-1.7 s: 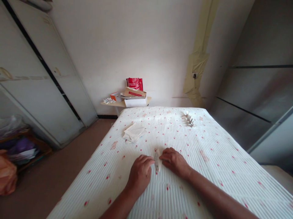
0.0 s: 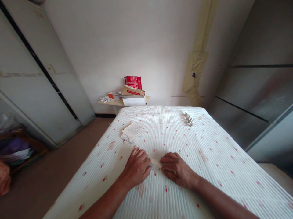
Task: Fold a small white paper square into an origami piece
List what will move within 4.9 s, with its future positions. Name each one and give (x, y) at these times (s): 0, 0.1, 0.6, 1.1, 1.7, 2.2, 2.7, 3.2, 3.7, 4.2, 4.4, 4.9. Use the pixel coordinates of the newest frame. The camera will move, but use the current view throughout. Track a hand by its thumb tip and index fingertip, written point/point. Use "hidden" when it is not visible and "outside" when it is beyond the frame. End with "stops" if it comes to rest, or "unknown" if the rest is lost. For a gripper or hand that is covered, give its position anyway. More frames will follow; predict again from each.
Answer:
small folded white paper: (156, 164) (155, 165) (156, 166) (157, 166) (156, 165) (157, 166) (155, 162) (156, 159) (157, 155) (156, 159) (158, 159) (159, 157)
left hand: (151, 167)/(150, 166) (151, 169)/(148, 169) (153, 173)/(155, 166) (153, 170)/(157, 170) (153, 170)/(157, 171) (152, 173)/(156, 168) (151, 160)/(153, 164) (153, 157)/(156, 158) (153, 153)/(155, 154) (154, 164)/(159, 159) (155, 164)/(159, 161) (155, 161)/(157, 161)
right hand: (165, 172)/(164, 174) (165, 170)/(163, 172) (161, 166)/(162, 164) (166, 164)/(163, 163) (165, 161)/(161, 157) (168, 168)/(156, 161) (160, 163)/(160, 164) (161, 157)/(163, 163) (164, 157)/(161, 159) (161, 157)/(162, 161) (165, 159)/(164, 163) (167, 156)/(158, 154)

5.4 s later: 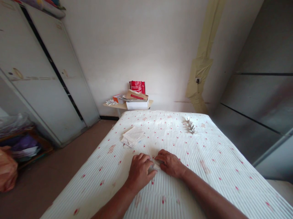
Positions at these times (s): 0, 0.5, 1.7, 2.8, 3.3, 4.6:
left hand: (154, 169)/(154, 166) (151, 167)/(154, 169) (155, 169)/(156, 172) (149, 171)/(151, 173) (151, 174)/(156, 173) (150, 171)/(153, 175)
right hand: (163, 165)/(155, 161) (162, 169)/(155, 162) (165, 164)/(160, 163) (164, 172)/(160, 170) (161, 171)/(159, 173) (160, 172)/(160, 173)

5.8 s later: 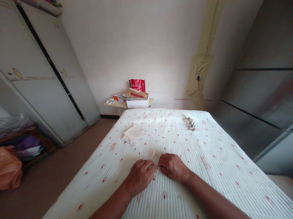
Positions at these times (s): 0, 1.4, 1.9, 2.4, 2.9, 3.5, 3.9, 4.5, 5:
left hand: (153, 171)/(153, 173) (151, 164)/(154, 167) (149, 163)/(154, 160) (151, 158)/(153, 160) (152, 158)/(153, 160) (154, 159)/(153, 158) (154, 158)/(153, 157) (153, 158)/(153, 159) (152, 161)/(154, 160)
right hand: (162, 166)/(163, 170) (160, 165)/(158, 162) (160, 159)/(160, 162) (159, 158)/(159, 160) (165, 155)/(161, 157) (159, 157)/(157, 159) stops

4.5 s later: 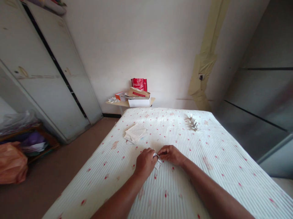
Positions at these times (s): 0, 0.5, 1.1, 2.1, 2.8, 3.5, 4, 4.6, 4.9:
left hand: (155, 157)/(155, 158) (153, 159)/(155, 159) (155, 157)/(156, 159) (155, 159)/(155, 159) (153, 156)/(157, 158) (149, 158)/(152, 160) (149, 155)/(151, 157) stops

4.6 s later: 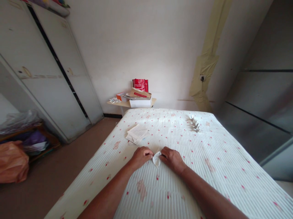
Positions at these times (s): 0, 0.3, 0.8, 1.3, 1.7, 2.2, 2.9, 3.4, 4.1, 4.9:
right hand: (161, 155)/(163, 158) (161, 155)/(163, 159) (161, 155)/(163, 158) (161, 155)/(163, 158) (159, 157)/(158, 155) (158, 155)/(157, 155) (159, 153)/(156, 154) (159, 157)/(157, 153) (158, 151)/(158, 154) (163, 161)/(162, 164)

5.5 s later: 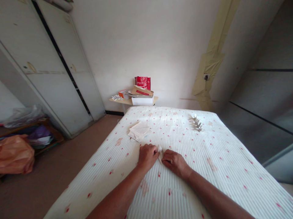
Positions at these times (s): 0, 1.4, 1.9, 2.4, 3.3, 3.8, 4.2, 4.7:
left hand: (157, 153)/(156, 155) (157, 154)/(156, 154) (158, 154)/(156, 155) (157, 153)/(155, 154) (156, 152)/(157, 151) (156, 152)/(159, 150) (156, 152)/(159, 151) (158, 152)/(163, 147)
right hand: (164, 160)/(165, 166) (163, 161)/(161, 164) (164, 164)/(163, 167) (167, 157)/(161, 157) (167, 157)/(160, 156) (166, 157)/(160, 157) (163, 157)/(163, 159) (164, 159)/(164, 161)

